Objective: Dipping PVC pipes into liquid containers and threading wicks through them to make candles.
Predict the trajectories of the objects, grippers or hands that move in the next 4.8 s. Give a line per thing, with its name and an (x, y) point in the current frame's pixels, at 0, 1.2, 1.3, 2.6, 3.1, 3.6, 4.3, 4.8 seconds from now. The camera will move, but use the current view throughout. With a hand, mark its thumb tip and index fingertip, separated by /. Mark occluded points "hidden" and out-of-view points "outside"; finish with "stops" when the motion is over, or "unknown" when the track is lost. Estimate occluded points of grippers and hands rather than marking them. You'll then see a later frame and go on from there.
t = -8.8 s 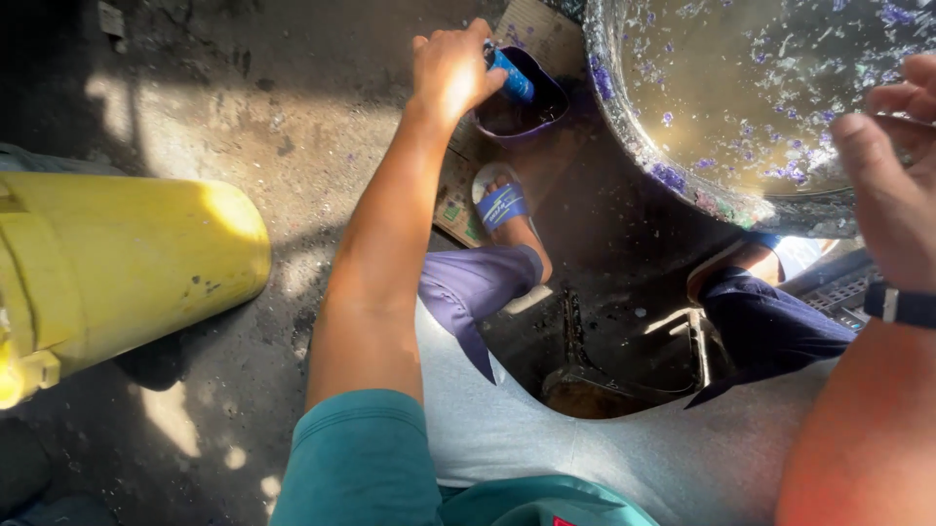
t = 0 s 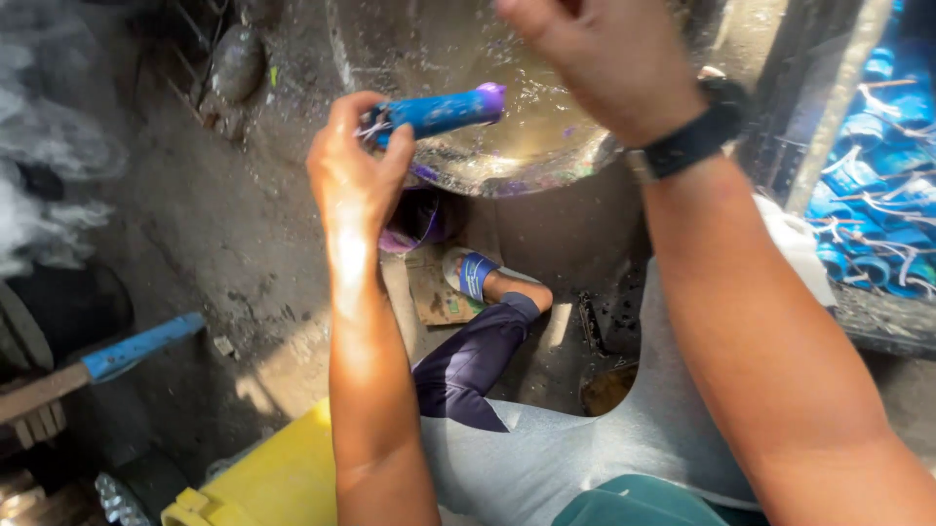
blue PVC pipe with wick: (436, 114) hidden hidden outside outside outside hidden hidden
blue PVC pipe with wick: hidden hidden hidden hidden hidden hidden (328, 300) (342, 316)
left hand: (400, 133)/(381, 102) (396, 263)/(360, 225) (386, 288)/(358, 257) unknown

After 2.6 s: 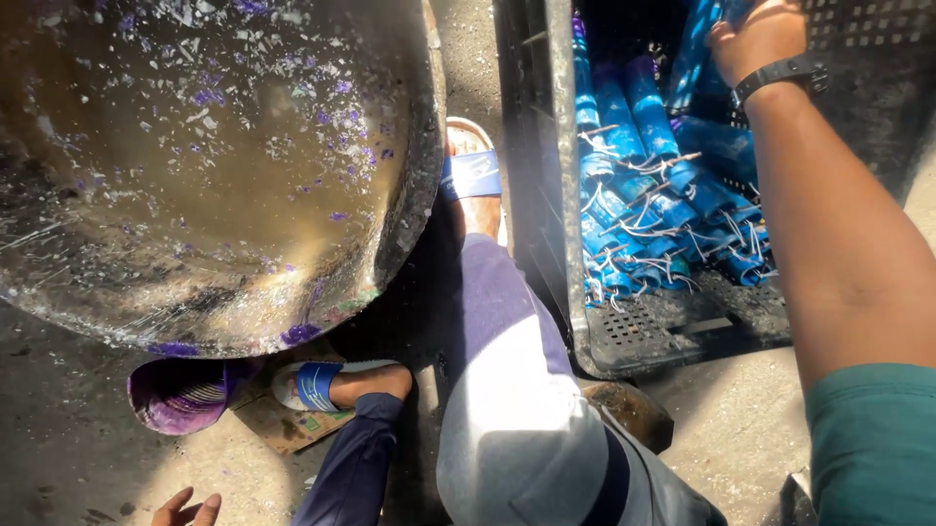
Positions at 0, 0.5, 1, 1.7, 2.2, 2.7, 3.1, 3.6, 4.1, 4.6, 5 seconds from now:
blue PVC pipe with wick: (692, 51) (709, 71) (709, 71) hidden hidden hidden hidden hidden hidden hidden hidden
right hand: (718, 24)/(743, 12) (717, 0)/outside unknown

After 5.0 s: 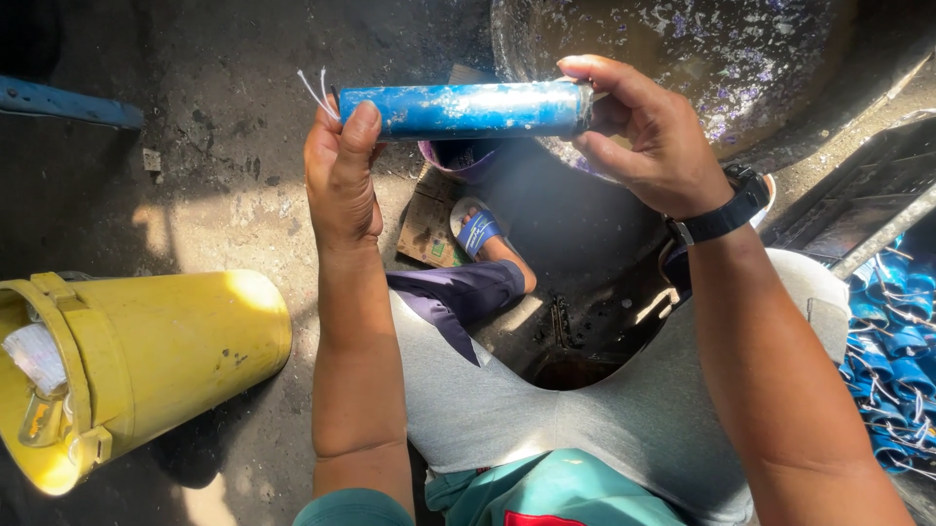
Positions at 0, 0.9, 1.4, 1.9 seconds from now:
blue PVC pipe with wick: (461, 111) (433, 111) (462, 131) (453, 121)
left hand: (370, 111)/(365, 99) (429, 108)/(402, 98) (463, 136)/(439, 119) (443, 123)/(421, 105)
right hand: (583, 137)/(565, 72) (620, 94)/(644, 53) (591, 96)/(617, 39) (604, 90)/(629, 37)

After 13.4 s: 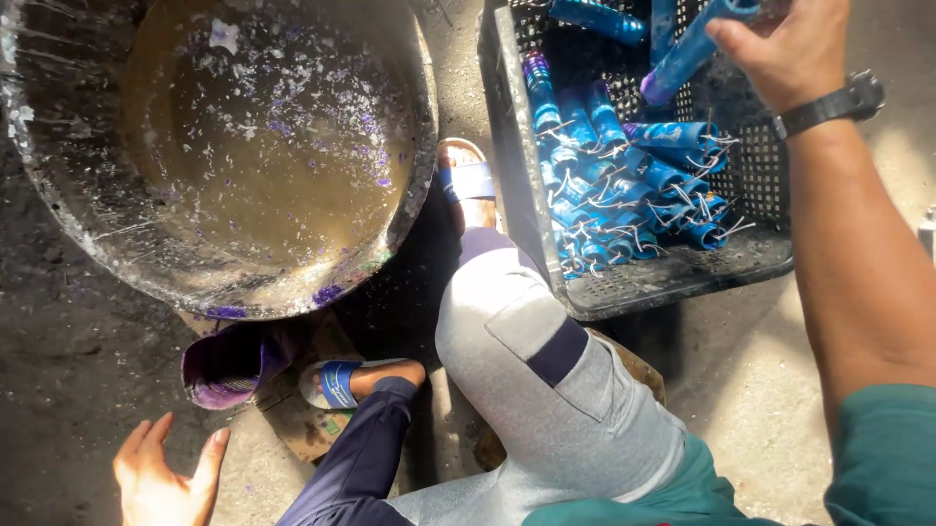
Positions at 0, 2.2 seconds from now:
left hand: (221, 430)/(167, 415) (260, 390)/(236, 394)

